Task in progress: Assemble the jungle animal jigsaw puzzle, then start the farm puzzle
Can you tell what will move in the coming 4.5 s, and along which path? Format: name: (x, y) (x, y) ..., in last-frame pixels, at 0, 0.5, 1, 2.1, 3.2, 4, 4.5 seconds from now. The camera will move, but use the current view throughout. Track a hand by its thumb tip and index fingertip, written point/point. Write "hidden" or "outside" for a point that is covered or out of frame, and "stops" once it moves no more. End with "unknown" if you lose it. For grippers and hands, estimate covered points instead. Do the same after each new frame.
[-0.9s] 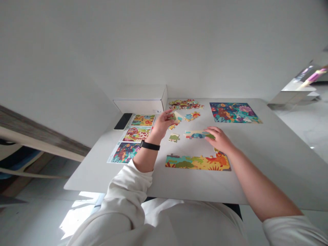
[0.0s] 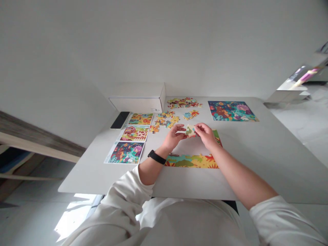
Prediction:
green and pale blue edge puzzle piece: (190, 131) (189, 133) (182, 131) (184, 133) (179, 133) stops
left hand: (186, 135)/(183, 127) (185, 139)/(188, 132) (180, 136)/(184, 131) (179, 137)/(183, 136) (169, 137)/(171, 131) (171, 136)/(176, 133) (170, 134)/(174, 131)
right hand: (194, 127)/(195, 128) (191, 129)/(192, 130) (192, 130)/(192, 127) (190, 136)/(187, 134) (187, 141)/(181, 137) stops

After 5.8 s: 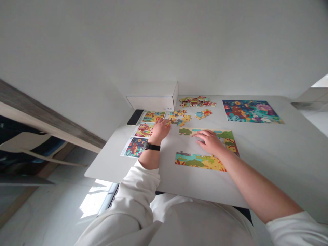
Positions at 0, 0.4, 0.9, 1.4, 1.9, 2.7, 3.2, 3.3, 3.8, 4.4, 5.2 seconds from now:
left hand: (168, 126)/(170, 121) (175, 128)/(176, 124) (183, 128)/(184, 124) (174, 126)/(177, 124) (175, 127)/(179, 125) (173, 124)/(178, 122) (173, 124)/(178, 122) (173, 123)/(178, 121) (172, 122)/(176, 119) (173, 125)/(176, 122) (172, 124)/(174, 119)
right hand: (197, 140)/(193, 137) (197, 141)/(193, 137) (197, 141)/(192, 137) (198, 131)/(196, 127) (196, 124)/(193, 122) (208, 115)/(209, 111) (209, 116)/(210, 112) (210, 116)/(210, 112) (210, 117)/(212, 114) (195, 115)/(193, 113) (197, 116)/(195, 111)

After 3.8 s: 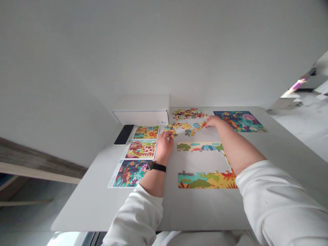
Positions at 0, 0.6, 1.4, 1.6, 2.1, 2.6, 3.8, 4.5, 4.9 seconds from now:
yellow tree trunk puzzle piece: hidden (173, 135) (173, 135) (173, 135) (173, 135) (173, 135) (173, 135) (174, 136) (190, 137)
yellow patterned puzzle piece: (187, 126) (187, 126) (189, 125) (189, 124) (192, 122) hidden hidden hidden hidden
left hand: (169, 138)/(173, 134) (170, 140)/(172, 136) (169, 139)/(170, 134) (167, 139)/(168, 133) (163, 140)/(164, 130) (163, 141)/(162, 129) (155, 138)/(156, 134) (165, 143)/(162, 135) (174, 135)/(175, 135)
right hand: (205, 129)/(205, 125) (190, 128)/(188, 126) (192, 128)/(189, 123) (192, 128)/(189, 122) (192, 121)/(189, 119) (183, 129)/(178, 130) (188, 131)/(183, 131) (179, 136)/(177, 134) (191, 138)/(193, 137)

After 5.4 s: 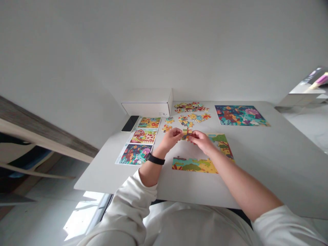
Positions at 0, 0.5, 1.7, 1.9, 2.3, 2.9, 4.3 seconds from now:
yellow tree trunk puzzle piece: (186, 133) (182, 134) (177, 143) stops
left hand: (186, 133)/(182, 134) (182, 133)/(178, 134) (174, 137)/(176, 135) (178, 141)/(180, 139) (178, 143)/(181, 142) (157, 131)/(160, 123) (174, 132)/(177, 128)
right hand: (187, 136)/(189, 137) (187, 140)/(185, 133) (180, 148)/(177, 144) (180, 147)/(178, 144) (181, 147)/(179, 145) (187, 135)/(185, 134) (187, 123)/(186, 120)

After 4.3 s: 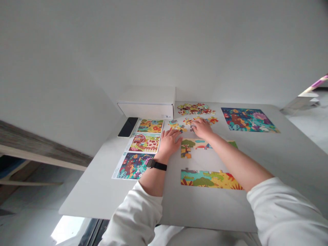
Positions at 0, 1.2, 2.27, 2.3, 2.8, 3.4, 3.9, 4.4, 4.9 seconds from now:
yellow and blue edge puzzle piece: hidden (194, 129) (194, 129) (194, 129) (194, 129) (194, 129) (195, 127) (201, 126) (199, 142)
light blue puzzle piece: (194, 127) (216, 128) stops
left hand: (180, 138)/(182, 133) (178, 135)/(179, 131) (171, 135)/(175, 130) (171, 135)/(175, 130) (171, 136)/(176, 128) (183, 131)/(185, 127) (190, 132)/(193, 126) (199, 128)/(196, 124) (201, 143)/(190, 141)
right hand: (193, 127)/(190, 124) (217, 131)/(214, 128) (226, 129)/(218, 129) (227, 129)/(219, 128) (233, 129)/(227, 126) (238, 134)/(231, 135) (237, 134)/(230, 135) (235, 136)/(229, 138) (228, 144)/(222, 139)

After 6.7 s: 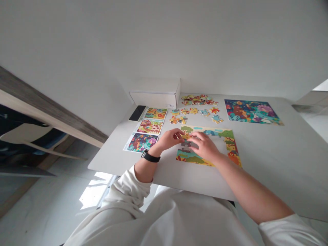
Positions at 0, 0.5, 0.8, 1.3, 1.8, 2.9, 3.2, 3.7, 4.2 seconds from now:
left hand: (185, 141)/(184, 136) (179, 142)/(180, 139) (179, 144)/(181, 139) (179, 145)/(182, 139) (179, 145)/(182, 141) (183, 149)/(186, 140) (183, 152)/(188, 141) (183, 151)/(187, 141) (184, 148)/(188, 140)
right hand: (191, 146)/(187, 142) (188, 148)/(183, 145) (188, 148)/(185, 146) (187, 151)/(184, 149) (187, 153)/(183, 149) (189, 153)/(184, 150) (213, 140)/(208, 132) (231, 156)/(226, 143) (230, 156)/(225, 142)

